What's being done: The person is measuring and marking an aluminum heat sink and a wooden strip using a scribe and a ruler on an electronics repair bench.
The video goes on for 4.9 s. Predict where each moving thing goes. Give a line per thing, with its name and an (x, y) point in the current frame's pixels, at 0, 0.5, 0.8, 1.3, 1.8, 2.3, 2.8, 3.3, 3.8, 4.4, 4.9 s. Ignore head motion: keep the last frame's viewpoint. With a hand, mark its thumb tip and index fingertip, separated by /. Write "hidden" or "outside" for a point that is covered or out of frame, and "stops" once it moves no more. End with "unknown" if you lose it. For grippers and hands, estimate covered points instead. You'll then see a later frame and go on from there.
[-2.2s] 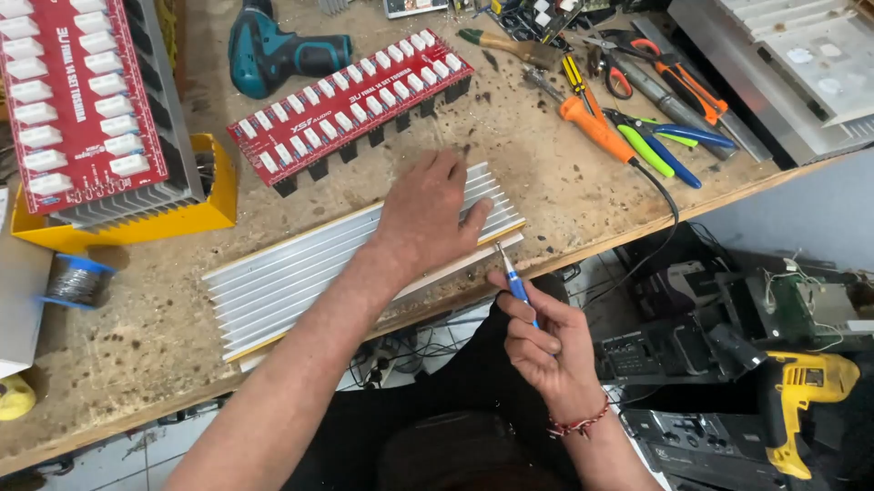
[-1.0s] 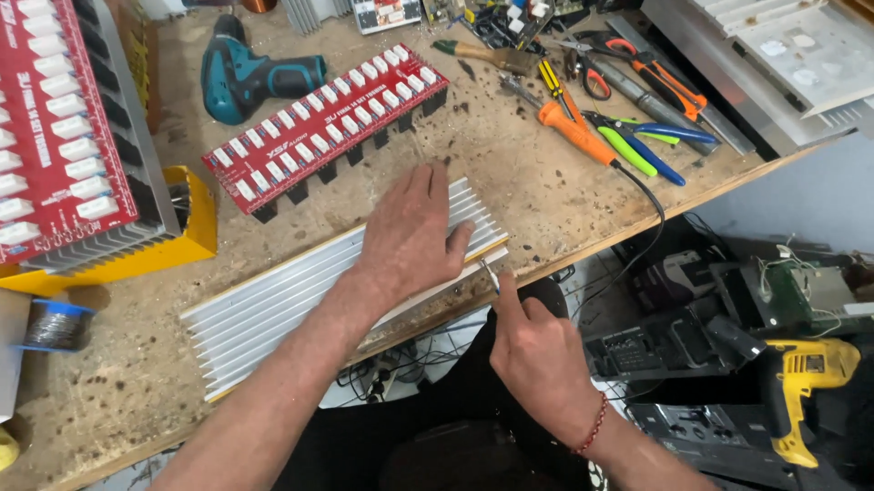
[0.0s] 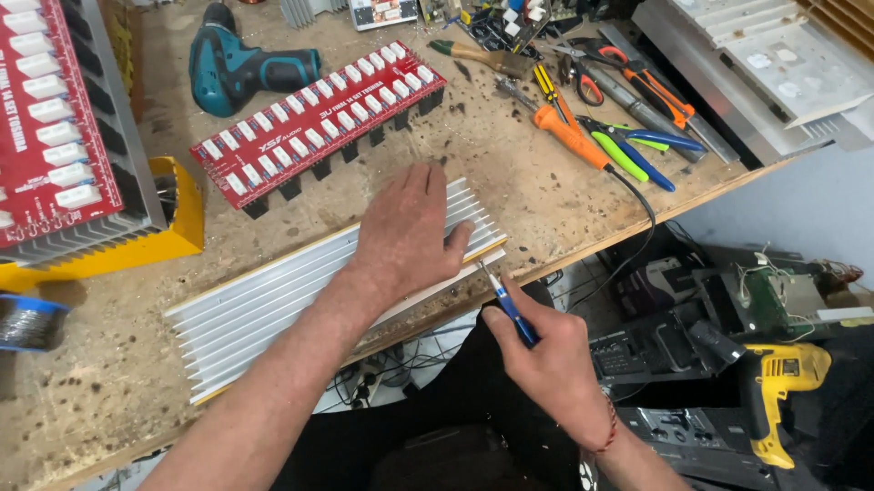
silver finned aluminum heat sink with gold edges: (335, 286) (334, 289) (333, 289) (334, 290) (336, 287) (335, 285) (337, 286) (342, 282) (351, 278) (363, 269) (349, 275)
blue precision screwdriver: (512, 310) (497, 292) (514, 320) (489, 281) (509, 311) (511, 323) (517, 309) (517, 304) (533, 301) (518, 300) (529, 320)
left hand: (471, 224)/(442, 171) (473, 224)/(440, 168) (472, 226)/(441, 168) (473, 225)/(439, 170) (471, 222)/(439, 171) (474, 223)/(442, 168) (472, 223)/(442, 170) (489, 210)/(451, 185) (485, 216)/(451, 184) (498, 209)/(473, 171) (482, 217)/(459, 178)
right hand: (490, 316)/(500, 274) (496, 307)/(490, 276) (510, 311)/(487, 299) (494, 315)/(493, 270) (513, 303)/(475, 294) (515, 314)/(483, 320) (505, 307)/(514, 304) (524, 303)/(506, 303) (518, 298)/(510, 287) (510, 298)/(503, 306) (517, 274)/(502, 295)

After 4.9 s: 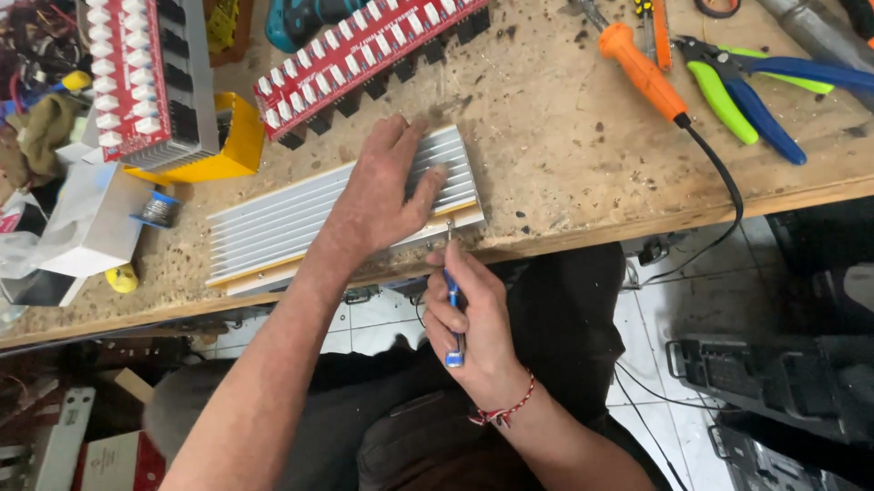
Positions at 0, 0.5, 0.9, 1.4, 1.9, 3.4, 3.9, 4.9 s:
silver finned aluminum heat sink with gold edges: (339, 213) (342, 215) (333, 221) (334, 227) stops
blue precision screwdriver: (452, 295) (456, 298) (447, 261) (421, 303) (462, 283) (455, 305) (443, 294) (449, 312)
left hand: (442, 174)/(430, 127) (435, 174)/(428, 135) (431, 171)/(423, 137) (413, 341)/(415, 347) (477, 303)/(479, 324) (445, 309)/(472, 332) (446, 307)/(439, 336) (454, 323)/(467, 332)
right hand: (452, 243)/(430, 262) (447, 260)/(435, 255) (444, 268)/(452, 285) (408, 249)/(414, 273) (435, 150)/(437, 111) (383, 147)/(394, 157) (475, 199)/(466, 234) (431, 266)/(431, 271)

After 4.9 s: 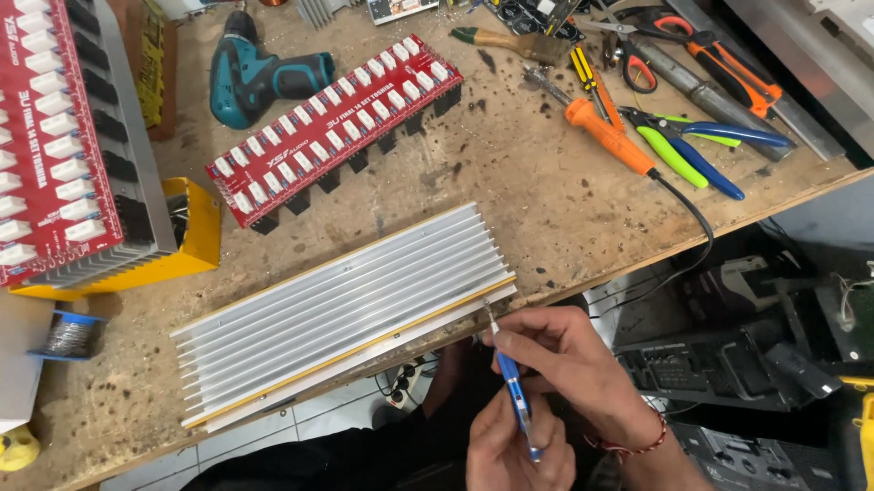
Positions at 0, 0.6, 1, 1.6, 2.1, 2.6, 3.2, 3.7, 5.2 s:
blue precision screwdriver: (513, 383) (515, 374) (518, 381) (521, 381) (511, 370) (519, 374) (524, 368) (520, 363) (513, 339)
left hand: (514, 393)/(533, 400) (519, 404)/(551, 395) (539, 398)/(555, 394) (513, 394)/(566, 405) (520, 406)/(552, 402) (548, 400)/(564, 412) (559, 405)/(572, 395) (538, 408)/(565, 394) (545, 375)/(566, 396)
right hand: (494, 338)/(485, 344) (502, 342)/(480, 350) (493, 341)/(504, 364) (488, 340)/(495, 358) (503, 340)/(476, 333) (492, 344)/(514, 352) (492, 336)/(507, 343) (501, 326)/(478, 347) (486, 335)/(509, 347)

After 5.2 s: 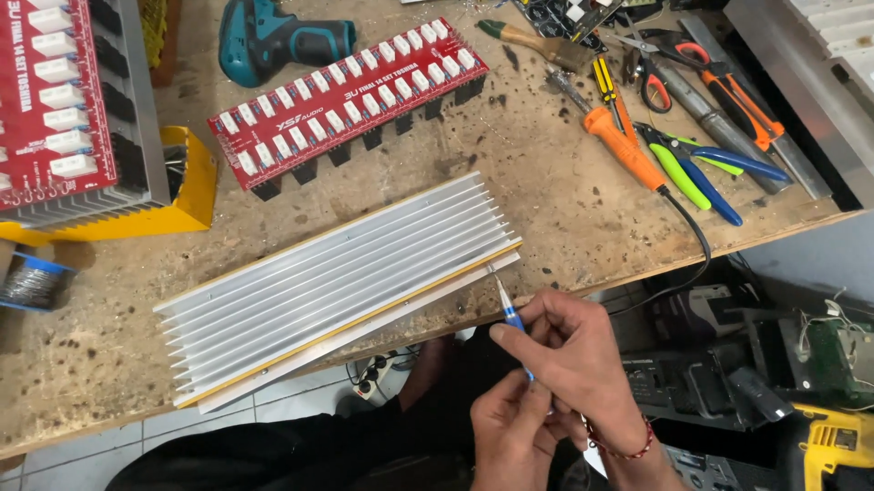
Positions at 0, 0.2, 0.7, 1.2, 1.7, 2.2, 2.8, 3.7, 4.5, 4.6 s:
blue precision screwdriver: (519, 334) (528, 347) (522, 343) (525, 363) (524, 378) (471, 377) (487, 335) (441, 339) stops
small metal screw: (490, 269) (490, 269) (490, 269) (493, 268) (502, 270) (552, 188) stops
left hand: (547, 373)/(565, 396) (539, 384)/(561, 400) (549, 361)/(563, 362) (538, 385)/(559, 399) (539, 395)/(560, 401) (491, 399)/(509, 396) (434, 411)/(428, 392) (369, 329)/(292, 266) (383, 252)/(386, 190) (383, 249)/(386, 190)
right hand: (494, 328)/(517, 342) (512, 319)/(504, 321) (489, 330)/(517, 326) (498, 273)/(494, 289) (496, 284)/(497, 292) (562, 189)/(584, 219) (482, 349)/(462, 336) (450, 355)/(432, 351) (461, 350)/(433, 357) (460, 352)/(432, 356)

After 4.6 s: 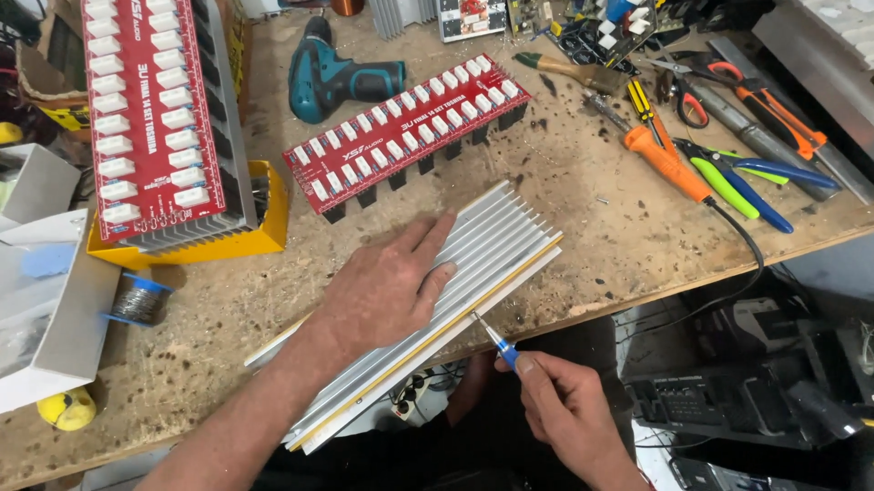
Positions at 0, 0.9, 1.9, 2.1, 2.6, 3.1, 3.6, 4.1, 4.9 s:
blue precision screwdriver: (508, 355) (519, 372) (522, 359) (518, 358) (495, 332) (492, 335) (501, 357) (531, 374) (534, 378)
left hand: (453, 267)/(451, 212) (452, 270)/(441, 210) (454, 268)/(439, 214) (456, 264)/(439, 210) (455, 264)/(438, 211) (443, 274)/(435, 228) (444, 270)/(438, 224) (453, 270)/(437, 218) (392, 277)/(397, 230)
right hand: (525, 364)/(495, 369) (510, 349)/(473, 363) (529, 356)/(499, 356) (515, 352)/(476, 350) (494, 344)/(514, 380) (511, 355)/(528, 356) (508, 351)/(478, 363) (504, 349)/(490, 367) (511, 360)/(494, 362)

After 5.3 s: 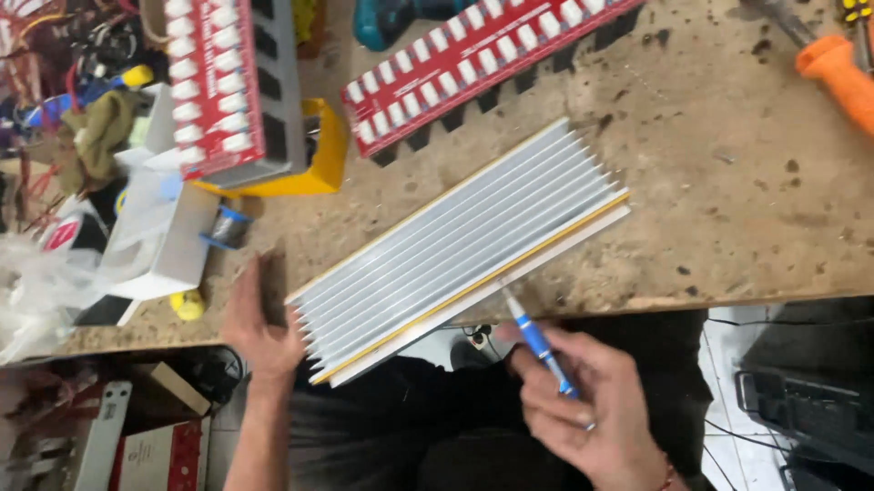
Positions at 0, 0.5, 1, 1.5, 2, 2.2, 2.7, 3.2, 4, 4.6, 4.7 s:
silver finned aluminum heat sink with gold edges: (457, 252) (435, 274) (443, 281) (420, 279) (413, 280) (403, 289) stops
blue precision screwdriver: (546, 355) (543, 353) (528, 356) (502, 322) (515, 360) (500, 306) (512, 362) (515, 342) (528, 340) (523, 335) (539, 359)
left hand: (289, 304)/(258, 260) (295, 303)/(270, 257) (371, 288)/(369, 228) (459, 281)/(452, 230) (452, 283)/(444, 232) (445, 286)/(440, 232) (443, 278)/(432, 227) (449, 275)/(436, 223) stops
right hand: (543, 338)/(498, 336) (536, 336)/(504, 353) (523, 338)/(490, 353) (517, 357)/(529, 345) (502, 338)/(490, 362) (512, 346)/(518, 303) (520, 349)/(475, 333) (508, 350)/(508, 311) (532, 340)/(502, 322) (514, 347)/(512, 314) (525, 341)/(501, 320)

